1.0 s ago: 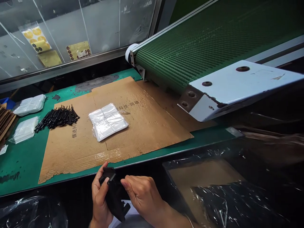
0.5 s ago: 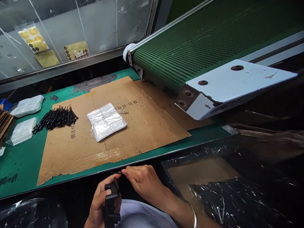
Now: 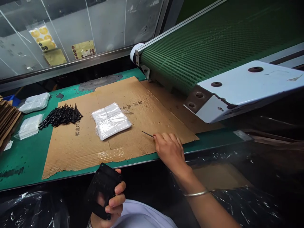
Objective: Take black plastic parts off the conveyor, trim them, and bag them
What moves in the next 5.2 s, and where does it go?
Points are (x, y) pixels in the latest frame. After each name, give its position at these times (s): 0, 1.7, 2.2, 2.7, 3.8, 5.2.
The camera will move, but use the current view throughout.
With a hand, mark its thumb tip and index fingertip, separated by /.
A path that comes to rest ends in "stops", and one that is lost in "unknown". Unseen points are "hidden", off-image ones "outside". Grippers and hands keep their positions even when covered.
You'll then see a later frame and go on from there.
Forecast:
black plastic part: (102, 190) (119, 144) stops
thin black trimming tool: (151, 136) hidden hidden hidden (158, 142) (158, 142)
clear plastic bag: hidden hidden (106, 128) (113, 132) (114, 188) (124, 171)
right hand: (155, 137)/(155, 140) (106, 131)/(106, 127) (104, 128)/(104, 126) (96, 119)/(100, 126) (128, 179)/(122, 187) (115, 192)/(131, 196)

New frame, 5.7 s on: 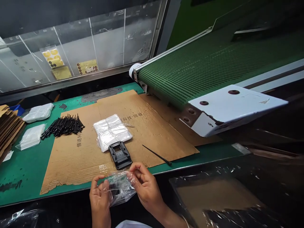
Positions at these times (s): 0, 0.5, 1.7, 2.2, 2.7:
black plastic part: (120, 155) (120, 155) (114, 182) (112, 172) hidden
clear plastic bag: (120, 187) (91, 182) (108, 170) (118, 172) hidden
left hand: (108, 182)/(103, 177) (79, 175)/(78, 169) (106, 173)/(108, 169) (131, 198)/(136, 188) (104, 184)/(97, 170)
right hand: (126, 172)/(129, 176) (121, 157)/(125, 154) (119, 184)/(116, 183) (123, 171)/(125, 163) unknown

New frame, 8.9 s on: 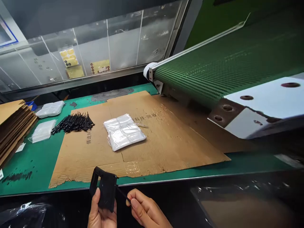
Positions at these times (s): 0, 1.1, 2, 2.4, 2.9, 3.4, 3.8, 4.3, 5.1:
black plastic part: (105, 189) (142, 195) (129, 201) (130, 203) (136, 222) outside outside outside (135, 199)
thin black trimming tool: (123, 194) (158, 172) outside (149, 214) (147, 189) (150, 206) (148, 204) (146, 202) hidden
left hand: (100, 189)/(101, 185) (138, 188)/(141, 185) (129, 195)/(125, 203) (128, 197)/(126, 187) (132, 212)/(132, 196) (132, 223)/(130, 207) (127, 216)/(125, 200) outside/(135, 214) (126, 195)/(125, 182)
right hand: (131, 197)/(128, 209) (158, 170)/(158, 187) outside (148, 205)/(148, 220) (150, 187)/(155, 207) (151, 208)/outside outside (150, 201)/(158, 223) (145, 224)/(142, 221)

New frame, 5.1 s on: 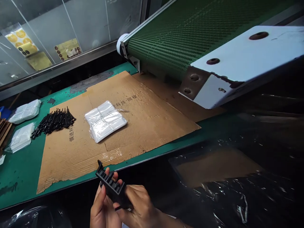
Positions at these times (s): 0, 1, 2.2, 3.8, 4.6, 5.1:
black plastic part: (113, 186) (110, 194) (109, 208) (120, 189) (118, 150) (118, 150)
thin black trimming tool: hidden (116, 224) (118, 188) (145, 127) stops
left hand: (105, 185)/(106, 172) (107, 186)/(104, 169) (106, 200)/(114, 177) (103, 182)/(102, 162) (108, 164)/(106, 153) unknown
right hand: (116, 211)/(118, 206) (126, 218)/(136, 224) (123, 183)/(131, 195) (118, 169)/(116, 170) (130, 143)/(126, 144) (104, 132)/(103, 131)

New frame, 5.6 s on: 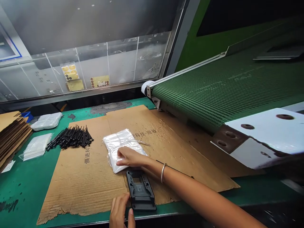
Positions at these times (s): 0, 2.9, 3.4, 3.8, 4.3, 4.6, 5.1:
black plastic part: (141, 189) (141, 189) (141, 189) (141, 189) (142, 192) outside (127, 214)
clear plastic bag: (119, 160) hidden outside (123, 213) (105, 193) (123, 190) (124, 197)

